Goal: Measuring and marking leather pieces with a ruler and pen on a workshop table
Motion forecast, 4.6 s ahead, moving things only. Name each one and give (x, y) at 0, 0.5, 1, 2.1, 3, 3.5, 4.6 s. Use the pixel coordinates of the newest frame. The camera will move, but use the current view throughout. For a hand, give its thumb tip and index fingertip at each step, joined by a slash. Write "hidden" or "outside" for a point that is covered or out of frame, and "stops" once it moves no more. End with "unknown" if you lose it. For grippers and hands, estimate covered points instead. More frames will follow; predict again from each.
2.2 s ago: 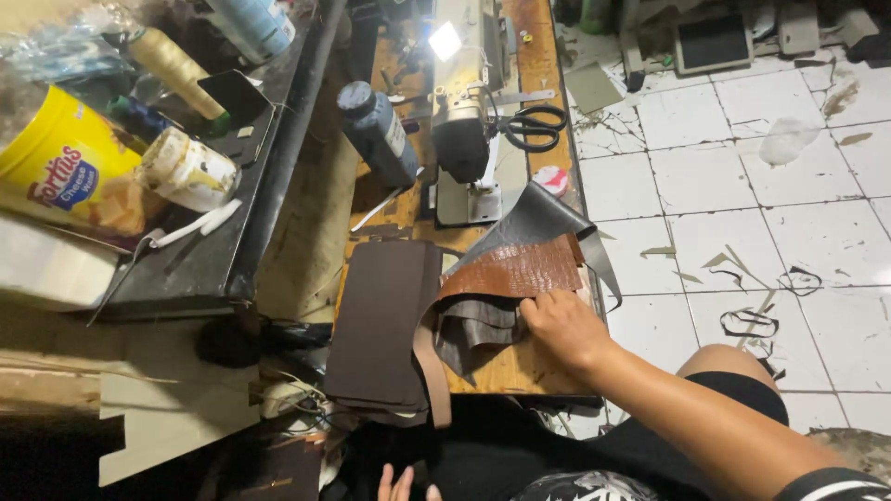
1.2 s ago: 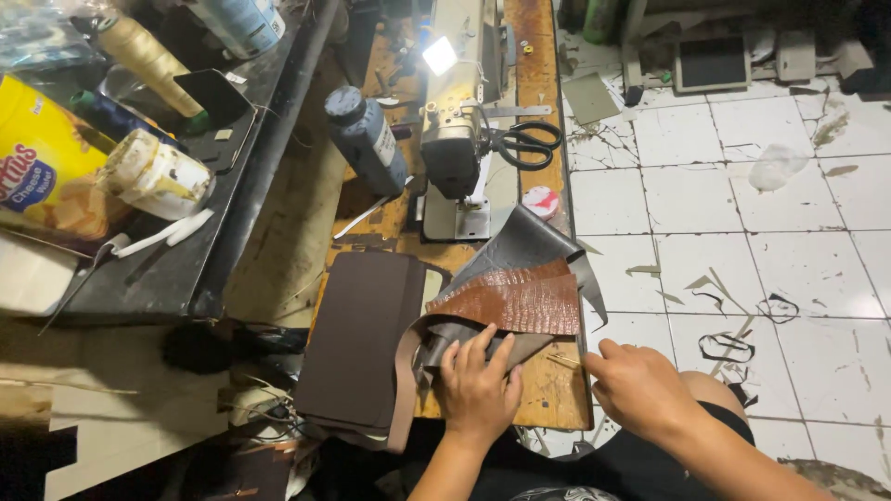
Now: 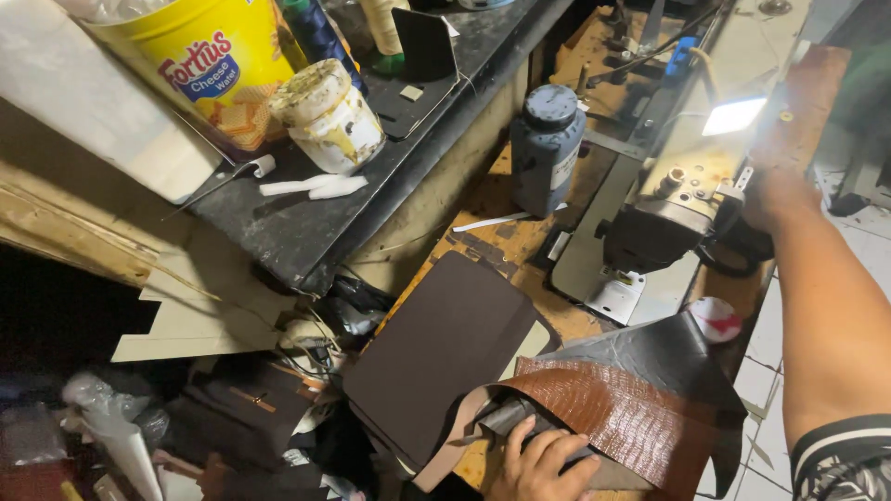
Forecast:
steel ruler: (738, 189) (758, 192) (838, 319) outside outside outside outside
brown crocodile-pattern leather piece: (601, 411) (601, 411) (601, 411) (643, 426) (634, 402) (481, 313) (450, 307)
gray-brown leather scrap: (512, 415) (512, 415) (512, 415) (512, 415) (512, 415) (512, 415) (530, 388)
left hand: (604, 487)/(599, 460) (586, 496)/(596, 464) (590, 489)/(601, 460) (597, 450)/(611, 364) (607, 442)/(593, 376) (488, 287)/(491, 278) (551, 350)/(542, 355)
right hand: (758, 195)/(750, 165) (779, 211)/(798, 203) (875, 380)/outside outside outside outside outside

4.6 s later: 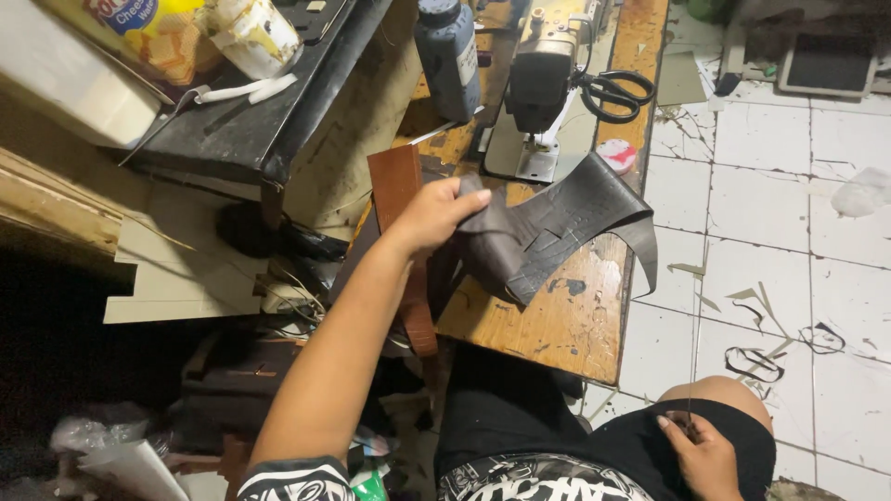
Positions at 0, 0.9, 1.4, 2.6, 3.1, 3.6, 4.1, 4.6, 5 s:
steel ruler: (693, 362) (686, 362) (693, 369) (748, 399) outside outside outside outside outside
gray-brown leather scrap: (484, 244) (417, 243) (411, 233) hidden hidden hidden hidden hidden hidden
black textured leather piece: (582, 216) (582, 216) (582, 216) (481, 188) hidden hidden hidden hidden hidden
left hand: (488, 196)/(483, 206) (383, 260)/(375, 267) (526, 253)/(503, 218) (586, 336)/(595, 310) unknown
right hand: (663, 420)/(665, 420) (661, 421)/(663, 417) (663, 425)/(666, 422) (735, 425)/(756, 416) outside outside outside outside outside

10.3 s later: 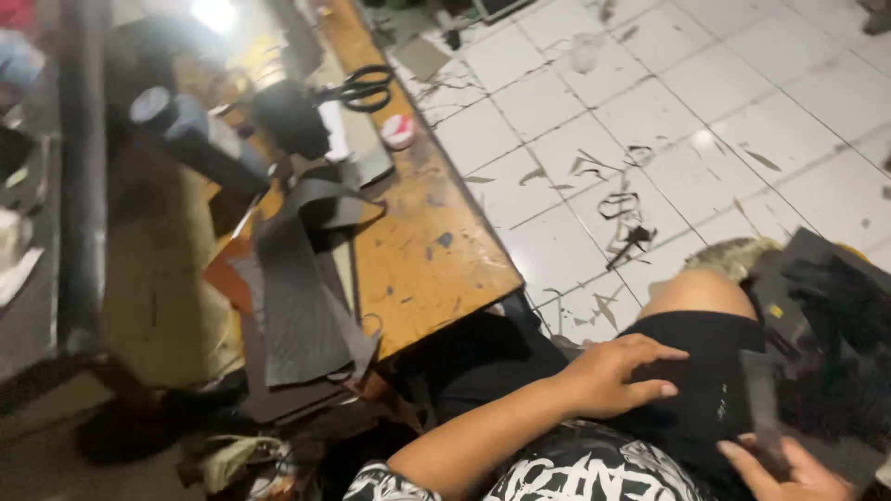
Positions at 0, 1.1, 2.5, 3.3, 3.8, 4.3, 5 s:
steel ruler: (763, 417) (565, 285) (464, 276) stops
left hand: (671, 394)/(687, 358) (338, 337)/(282, 322) (334, 329)/(287, 310) (322, 331)/(287, 315) (325, 328)/(281, 311) (339, 314)/(292, 299) (281, 353)/(270, 345)
right hand: (728, 453)/(740, 447) (525, 279)/(552, 292) (499, 231)/(493, 214) (510, 388)/(504, 359) (474, 377)/(473, 370) unknown

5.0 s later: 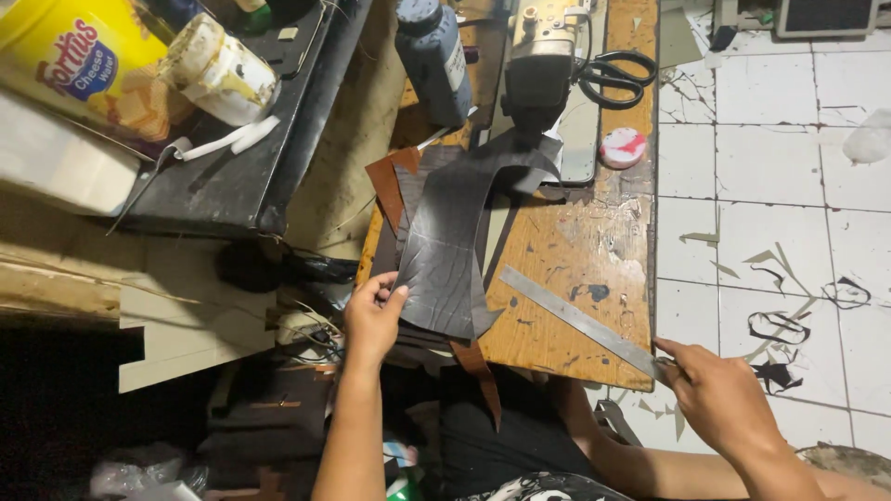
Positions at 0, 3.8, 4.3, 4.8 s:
steel ruler: (601, 335) hidden (634, 335) (620, 345)
black textured leather piece: (452, 223) (547, 250) stops
dark brown panel with tan trim and gray strip: hidden (294, 493) outside (275, 429)
left hand: (402, 290)/(397, 277) outside/(311, 499) outside (250, 478)/(254, 474)

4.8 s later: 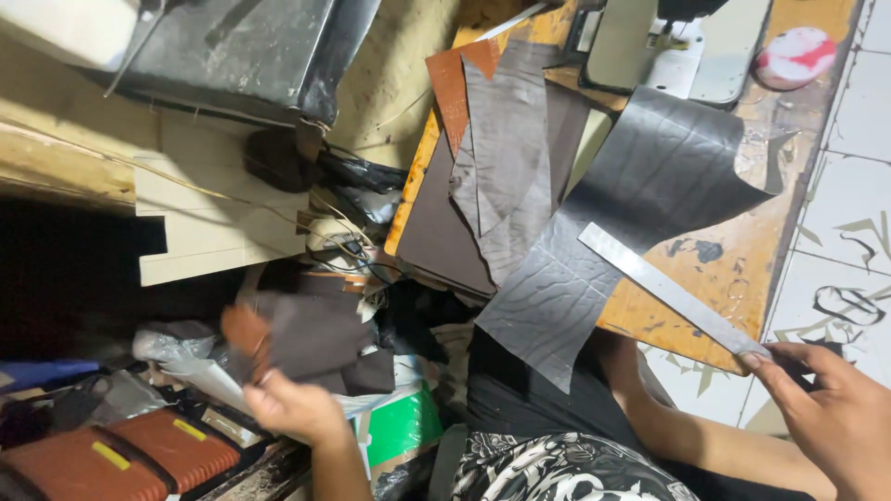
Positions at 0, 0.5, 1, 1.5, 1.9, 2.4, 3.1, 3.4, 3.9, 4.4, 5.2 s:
steel ruler: (692, 308) (743, 329) (719, 319) (711, 321) (706, 322) (710, 325) (710, 322) (717, 328) (719, 336) (719, 345) (718, 323)
dark brown panel with tan trim and gray strip: (299, 334) (469, 215) (459, 216) (468, 207) (474, 207) (476, 207) (453, 199) (423, 204) (451, 213) (486, 216) (481, 219)
dark brown panel with tan trim: (341, 373) (548, 266) (530, 269) stops
left hand: (274, 377)/(278, 374) (508, 292)/(511, 247) (493, 249)/(480, 223) (480, 205)/(447, 142) (472, 197)/(457, 152) (473, 167)/(467, 158) (433, 163)/(420, 171) (396, 175)/(397, 168) (439, 172)/(446, 143) (482, 172)/(468, 157) (476, 173)/(463, 165)
right hand: (757, 356)/(773, 348) (808, 385)/(827, 377) (786, 373)/(804, 366) (783, 369)/(799, 362) (780, 370)/(796, 365) (783, 378)/(799, 370) (781, 381)/(797, 371) (786, 385)/(804, 377) (791, 396)/(802, 388) (792, 407)/(804, 399) (789, 377)/(806, 370)

